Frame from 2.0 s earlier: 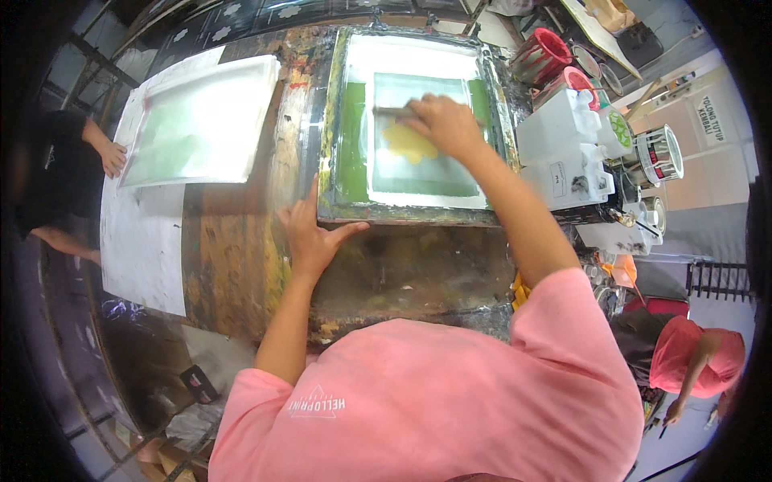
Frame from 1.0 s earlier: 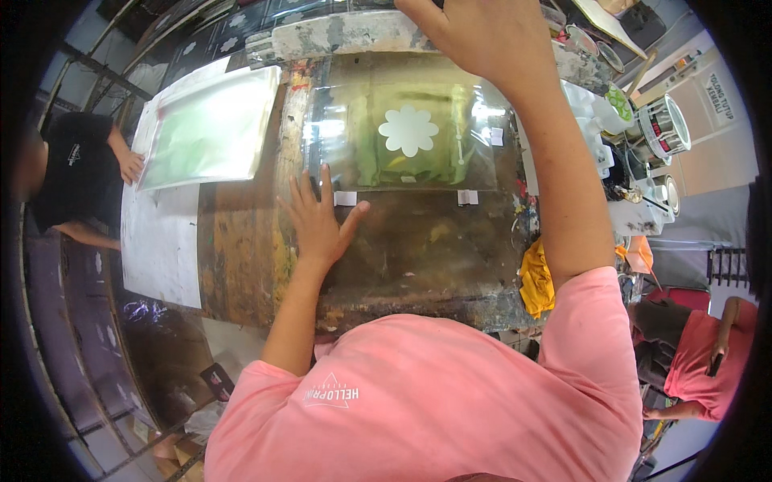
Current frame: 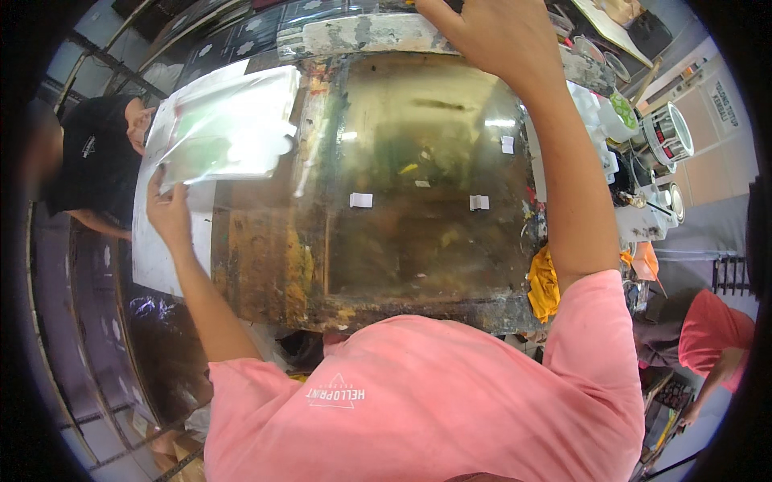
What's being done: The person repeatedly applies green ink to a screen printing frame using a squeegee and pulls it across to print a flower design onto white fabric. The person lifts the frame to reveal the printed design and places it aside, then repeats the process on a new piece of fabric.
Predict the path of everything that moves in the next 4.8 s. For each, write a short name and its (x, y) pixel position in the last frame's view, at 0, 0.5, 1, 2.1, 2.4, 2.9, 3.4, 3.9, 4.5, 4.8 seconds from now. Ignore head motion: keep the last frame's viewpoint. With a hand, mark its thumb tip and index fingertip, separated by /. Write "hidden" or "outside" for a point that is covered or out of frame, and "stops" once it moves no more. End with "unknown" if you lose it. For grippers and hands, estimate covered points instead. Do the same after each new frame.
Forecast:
screen printing frame: (416, 33) (406, 32) (403, 34) (433, 33) (417, 31) (428, 112) (426, 127) (426, 123) (425, 122) (431, 112)
squeegee: hidden outside outside hidden hidden (422, 125) (417, 180) (412, 64) (424, 181) (424, 152)
clear plastic sheet: (256, 142) (166, 189) (166, 189) hidden hidden hidden hidden hidden hidden hidden
clear plastic sheet: hidden hidden (214, 133) (425, 138) (417, 141) hidden hidden hidden hidden hidden
left hand: (183, 184)/(163, 167) (194, 175)/(177, 164) (231, 151)/(228, 142) (492, 231)/(473, 168) (489, 226)/(472, 169) (381, 173)/(346, 136) (384, 226)/(341, 180) (385, 223)/(337, 172) (384, 217)/(336, 169) (371, 177)/(324, 144)
right hand: outside/(463, 9) outside/(466, 12) outside outside/(460, 2) outside (423, 138)/(441, 120) (422, 192)/(430, 174) (410, 74)/(424, 68) (425, 188)/(443, 173) (427, 158)/(446, 143)

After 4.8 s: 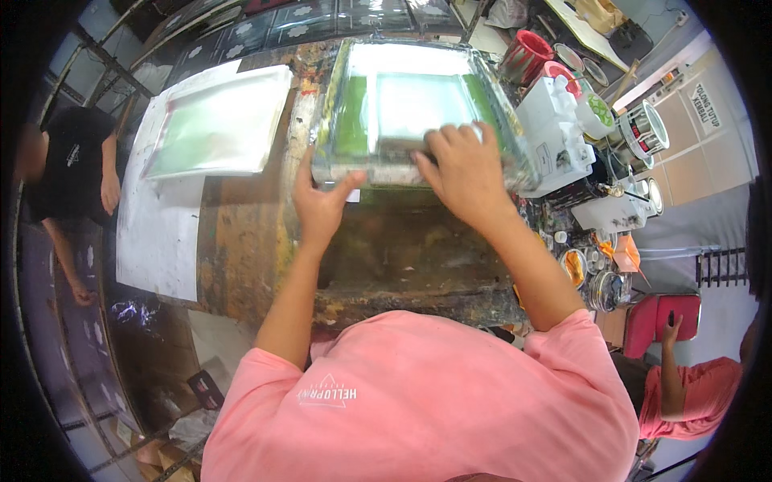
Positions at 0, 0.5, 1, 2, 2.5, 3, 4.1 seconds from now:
screen printing frame: (420, 111) (414, 42) (415, 29) (415, 39) (420, 42) (400, 27) (419, 27)
squeegee: (413, 148) hidden hidden hidden hidden outside hidden
clear plastic sheet: hidden (412, 131) (413, 109) (166, 187) (166, 187) (166, 187) hidden
clear plastic sheet: hidden hidden hidden hidden hidden (215, 129) (377, 133)
left hand: (361, 172)/(316, 141) (363, 205)/(323, 172) (318, 131)/(293, 109) (401, 175)/(375, 128) (354, 161)/(339, 150) (246, 156)/(230, 138) (435, 207)/(419, 154)
right hand: (415, 154)/(434, 140) (427, 7)/(458, 25) outside/(455, 12) outside/(453, 17) (424, 3)/(455, 20) outside/(454, 11) outside/(455, 1)

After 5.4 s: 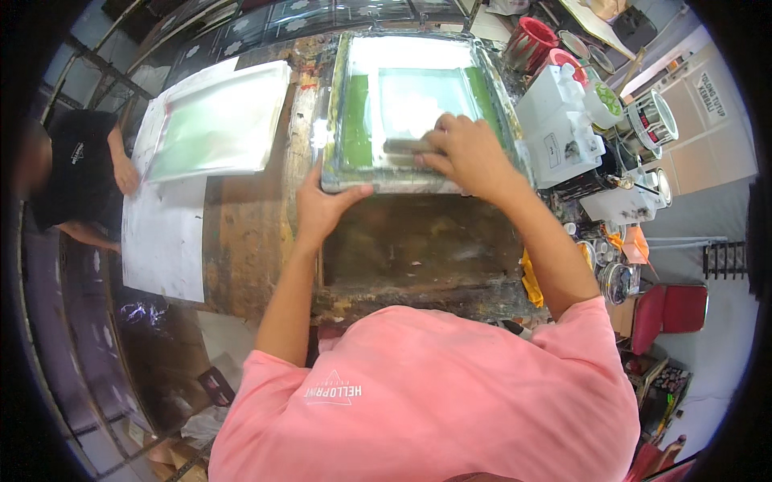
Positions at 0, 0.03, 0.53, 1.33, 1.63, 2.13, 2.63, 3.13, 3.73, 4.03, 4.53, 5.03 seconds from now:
screen printing frame: (422, 111) (420, 113) (415, 120) (418, 113) (426, 94) (410, 42) (408, 26) (399, 40) (397, 48) (400, 35) (420, 30) (408, 25)
squeegee: (416, 147) (414, 154) (403, 127) (409, 143) (412, 117) (408, 6) outside (414, 4) (415, 15) (410, 3) hidden hidden
clear plastic sheet: hidden hidden hidden hidden hidden (410, 114) (311, 63) (179, 156) (84, 283) (84, 283) (84, 283) hidden
clear plastic sheet: hidden hidden hidden hidden hidden hidden hidden hidden (217, 129) (214, 125) (402, 129) (406, 135)
left hand: (369, 179)/(336, 152) (370, 193)/(337, 166) (368, 216)/(331, 175) (370, 204)/(323, 165) (355, 145)/(314, 124) (379, 194)/(333, 159) (284, 120)/(267, 95) (152, 184)/(137, 171) (243, 156)/(233, 141) (223, 125)/(227, 127) (456, 205)/(436, 147) (473, 214)/(452, 155)
right hand: (419, 150)/(428, 132) (420, 166)/(426, 148) (405, 139)/(414, 125) (410, 155)/(425, 140) (418, 123)/(441, 108) (417, 5)/(445, 1) outside (417, 5)/(446, 7) (423, 15)/(454, 18) (417, 2)/outside outside outside

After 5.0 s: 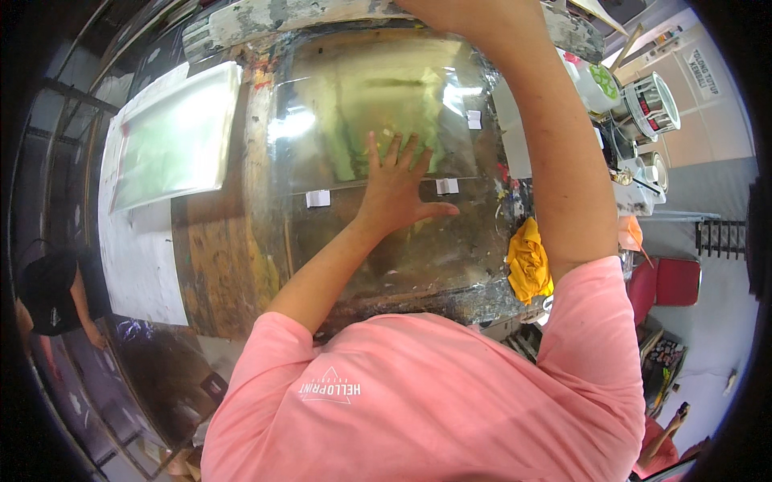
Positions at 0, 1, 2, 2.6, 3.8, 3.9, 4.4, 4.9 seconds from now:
screen printing frame: (356, 10) (386, 105) (385, 106) (395, 90) (340, 9) (336, 14) (345, 16) (355, 16)
squeegee: hidden (375, 179) (364, 68) (369, 121) outside outside outside outside
clear plastic sheet: (374, 130) hidden hidden hidden (185, 162) (143, 187) (119, 436) (119, 436)
left hand: (453, 213)/(427, 147) (340, 212)/(294, 178) (343, 216)/(290, 170) (314, 158)/(267, 129) (156, 185)/(138, 167) (134, 198)/(118, 185) (203, 173)/(190, 150) (174, 151)/(185, 141)
right hand: outside (385, 192)/(394, 173) (362, 76)/(377, 66) (378, 130)/(398, 110) outside outside outside outside

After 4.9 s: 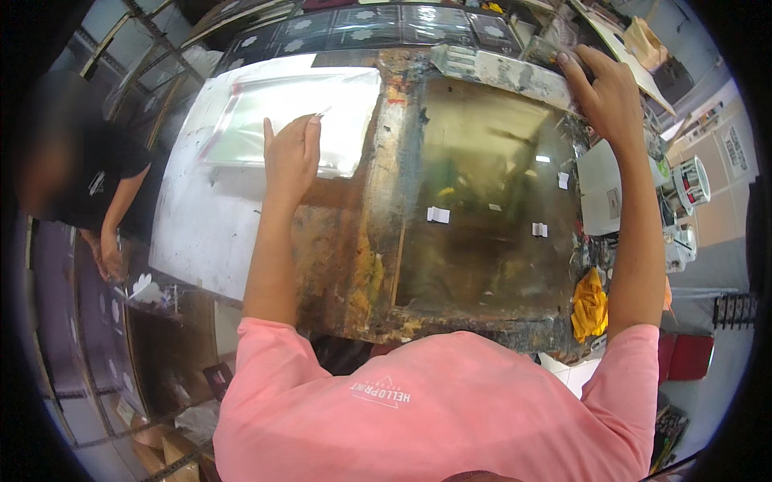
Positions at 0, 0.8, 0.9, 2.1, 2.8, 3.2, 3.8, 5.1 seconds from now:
screen printing frame: (525, 77) (546, 87) (550, 90) (512, 143) (498, 154) (500, 151) (503, 151) (543, 70)
squeegee: (555, 55) hidden hidden (505, 171) (482, 199) (484, 105) (490, 195) (540, 37)
clear plastic sheet: (293, 123) (487, 170) (489, 171) hidden hidden hidden hidden (491, 135)
left hand: (317, 123)/(320, 121) (536, 260)/(528, 203) (536, 261)/(529, 204) (464, 207)/(428, 162) (448, 245)/(415, 192) (448, 242)/(414, 185) (448, 236)/(409, 182) (418, 141)/(396, 109)
right hand: (561, 59)/(573, 59) (552, 50)/(565, 63) (555, 50)/(565, 60) (514, 176)/(521, 161) (489, 213)/(494, 195) (486, 107)/(495, 104) (493, 207)/(507, 191) (560, 41)/(572, 50)

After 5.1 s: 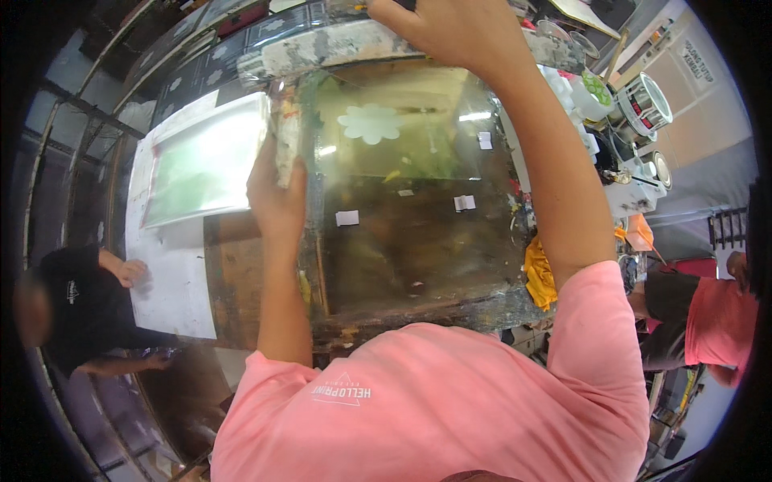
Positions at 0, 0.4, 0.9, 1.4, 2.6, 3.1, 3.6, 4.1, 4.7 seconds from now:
screen printing frame: (380, 41) (352, 54) (366, 49) (361, 52) (372, 48) (400, 100) (407, 137) stops
squeegee: (362, 7) (373, 12) (380, 8) (371, 12) hidden (380, 72) (402, 209) (376, 90) (399, 191)
clear plastic sheet: (372, 125) (211, 171) (163, 239) (163, 239) hidden hidden hidden hidden hidden
clear plastic sheet: hidden hidden hidden (200, 173) (394, 151) (391, 166) hidden hidden hidden
left hand: (299, 158)/(272, 135) (174, 221)/(153, 211) (232, 198)/(213, 174) (219, 171)/(224, 165) (479, 231)/(460, 167) (335, 148)/(299, 118) (372, 240)/(328, 203) (371, 241)/(319, 195) (367, 232)/(316, 194)
right hand: outside/(416, 1) (384, 11)/(423, 14) (391, 12)/outside (382, 13)/(421, 14) (374, 2)/(412, 7) (387, 69)/(419, 56) (407, 221)/(417, 204) (374, 96)/(390, 85) (402, 197)/(422, 179)

